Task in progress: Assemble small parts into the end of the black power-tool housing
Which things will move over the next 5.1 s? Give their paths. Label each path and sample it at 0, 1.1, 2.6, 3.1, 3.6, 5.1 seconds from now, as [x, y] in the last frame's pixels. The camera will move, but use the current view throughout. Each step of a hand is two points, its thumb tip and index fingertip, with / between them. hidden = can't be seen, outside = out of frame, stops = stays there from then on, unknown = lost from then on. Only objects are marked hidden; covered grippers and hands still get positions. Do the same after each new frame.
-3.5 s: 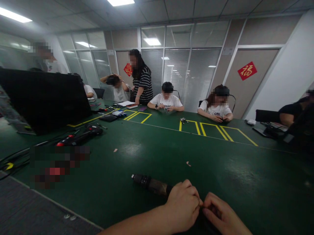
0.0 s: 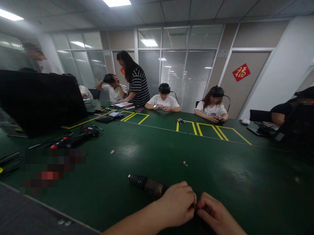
black electric screwdriver housing: [164, 191] [164, 191] [163, 191] [163, 190] [163, 191] [166, 182]
left hand: [195, 210]/[194, 207] [196, 211]/[198, 211] [195, 213]/[196, 208] [195, 212]/[196, 210] [196, 212]/[199, 211] [195, 193]/[194, 187]
right hand: [198, 209]/[202, 216] [197, 207]/[203, 217] [196, 209]/[200, 217] [195, 206]/[200, 216] [195, 207]/[200, 217] [199, 196]/[200, 201]

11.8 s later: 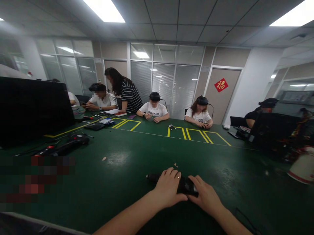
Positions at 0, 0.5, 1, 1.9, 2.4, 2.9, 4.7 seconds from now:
black electric screwdriver housing: [173, 184] [168, 185] [168, 187] [164, 184] stops
left hand: [189, 199]/[182, 175] [181, 198]/[179, 182] [190, 208]/[187, 188] [186, 200]/[187, 182] [191, 199]/[188, 194] [193, 198]/[189, 196] [200, 208]/[187, 198]
right hand: [190, 194]/[187, 179] [199, 199]/[197, 195] [198, 202]/[196, 198] [208, 209]/[204, 199] [205, 208]/[204, 208] [203, 192]/[203, 198] [209, 194]/[206, 197]

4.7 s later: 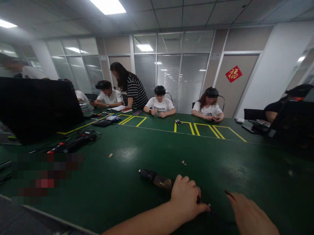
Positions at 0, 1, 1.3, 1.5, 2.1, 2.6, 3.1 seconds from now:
black electric screwdriver housing: [170, 185] [169, 183] [169, 183] [169, 182] [166, 185] [166, 184] [169, 173]
left hand: [213, 212]/[198, 200] [197, 196]/[197, 192] [198, 193]/[197, 193] [197, 193]/[197, 191] [197, 191]/[196, 189] [195, 194]/[196, 186] [195, 186]/[196, 181]
right hand: [224, 199]/[220, 200] [203, 193]/[198, 195] [201, 194]/[198, 197] [202, 190]/[199, 193] [203, 191]/[198, 193] [199, 193]/[197, 197] [199, 184]/[197, 186]

